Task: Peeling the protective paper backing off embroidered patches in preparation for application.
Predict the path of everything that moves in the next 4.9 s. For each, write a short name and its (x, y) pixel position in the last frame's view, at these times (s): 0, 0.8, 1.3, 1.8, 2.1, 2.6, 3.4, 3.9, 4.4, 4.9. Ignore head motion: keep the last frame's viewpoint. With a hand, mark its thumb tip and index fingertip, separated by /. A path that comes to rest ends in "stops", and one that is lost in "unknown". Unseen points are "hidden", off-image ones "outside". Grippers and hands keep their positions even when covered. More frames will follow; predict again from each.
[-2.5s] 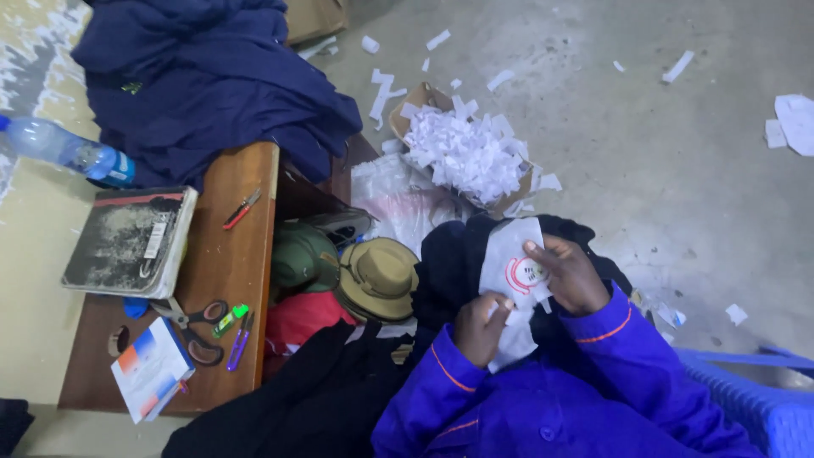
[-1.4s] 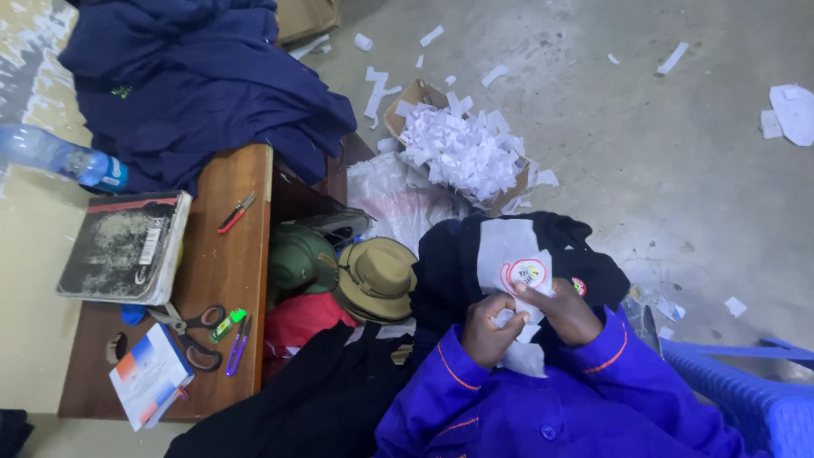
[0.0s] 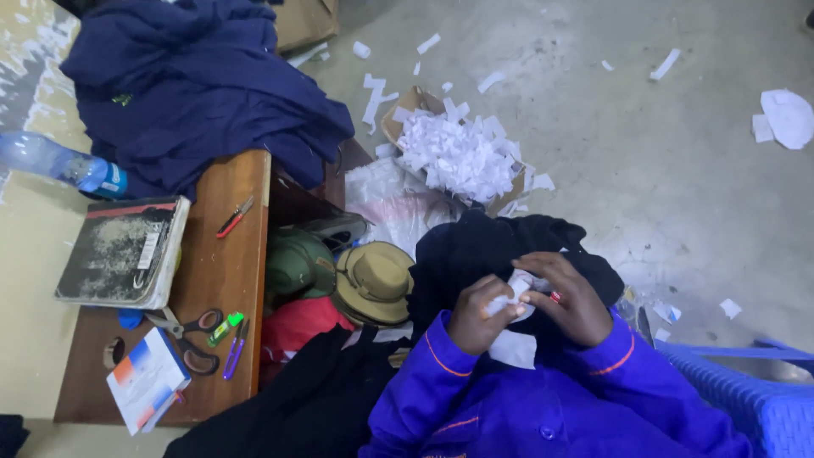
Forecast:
white backing paper: (511, 316) (492, 325) (510, 326) (512, 333) (510, 339) (432, 365) (514, 336) (507, 334) (487, 344) (499, 348)
left hand: (523, 312)/(511, 304) (471, 313)/(477, 314) (507, 305)/(503, 308) (522, 312)/(513, 324) (525, 319)/(511, 337) (458, 329)/(473, 332) (524, 346)/(512, 353) (510, 324)/(511, 302) (486, 311)/(490, 321) (503, 308)/(502, 332)
right hand: (520, 303)/(520, 270) (555, 262)/(551, 265) (551, 258)/(548, 265) (520, 279)/(526, 295) (519, 290)/(522, 291) (572, 265)/(569, 266) (523, 273)/(520, 281) (510, 281)/(511, 289) (519, 275)/(519, 278) (504, 300)/(519, 308)

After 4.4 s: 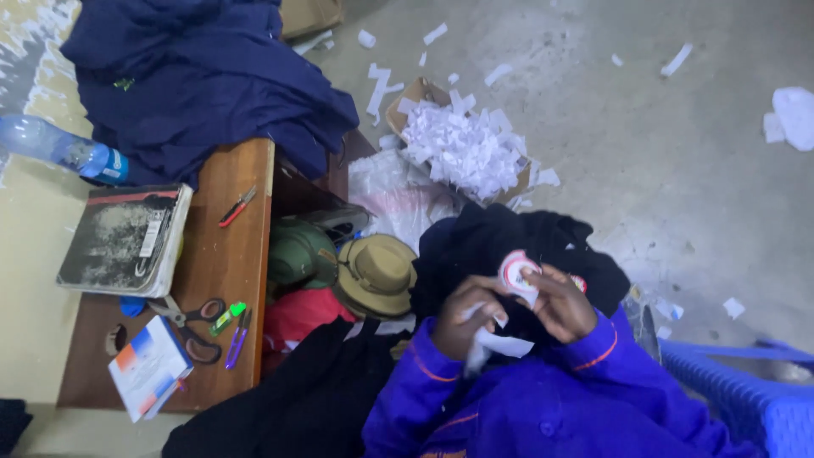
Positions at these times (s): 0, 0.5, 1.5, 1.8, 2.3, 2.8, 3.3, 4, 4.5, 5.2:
black garment with round embroidered patch: (524, 254) (516, 264) (515, 261) (517, 259) (517, 259) (517, 263) (512, 264) (457, 313) (457, 313) (542, 276)
white backing paper: (491, 341) (502, 345) (507, 352) (504, 350) (499, 357) (498, 357) (506, 359) (417, 387) outside (452, 184)
left hand: (491, 307)/(495, 318) (508, 305)/(506, 330) (518, 309)/(515, 332) (516, 314)/(508, 340) (507, 326)/(519, 325) (505, 314)/(507, 328) (520, 328)/(511, 328) (402, 361)/(401, 353) outside (426, 166)/(437, 162)
right hand: (525, 273)/(524, 275) (508, 297)/(523, 306) (509, 287)/(528, 302) (507, 292)/(527, 301) (506, 287)/(525, 296) (498, 299)/(525, 304) (491, 283)/(523, 295) (504, 320)/(501, 315) (507, 239)/(513, 245) (559, 292)/(564, 266)

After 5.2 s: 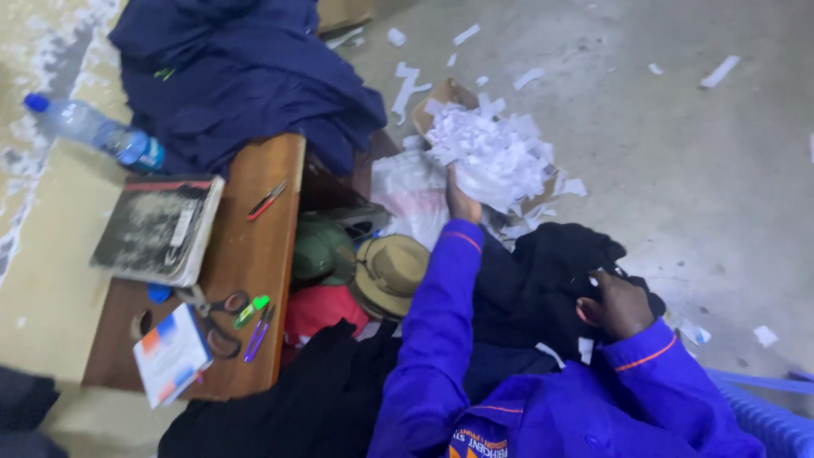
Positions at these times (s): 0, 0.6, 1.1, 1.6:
black garment with round embroidered patch: (566, 282) (548, 282) (538, 287) (543, 301)
left hand: (452, 162)/(463, 158) (543, 284)/(535, 276) (564, 308)/(566, 287) (566, 342)/(559, 334)
right hand: (580, 299)/(587, 273) (539, 331)/(527, 316) (562, 304)/(565, 301) (576, 290)/(573, 294)

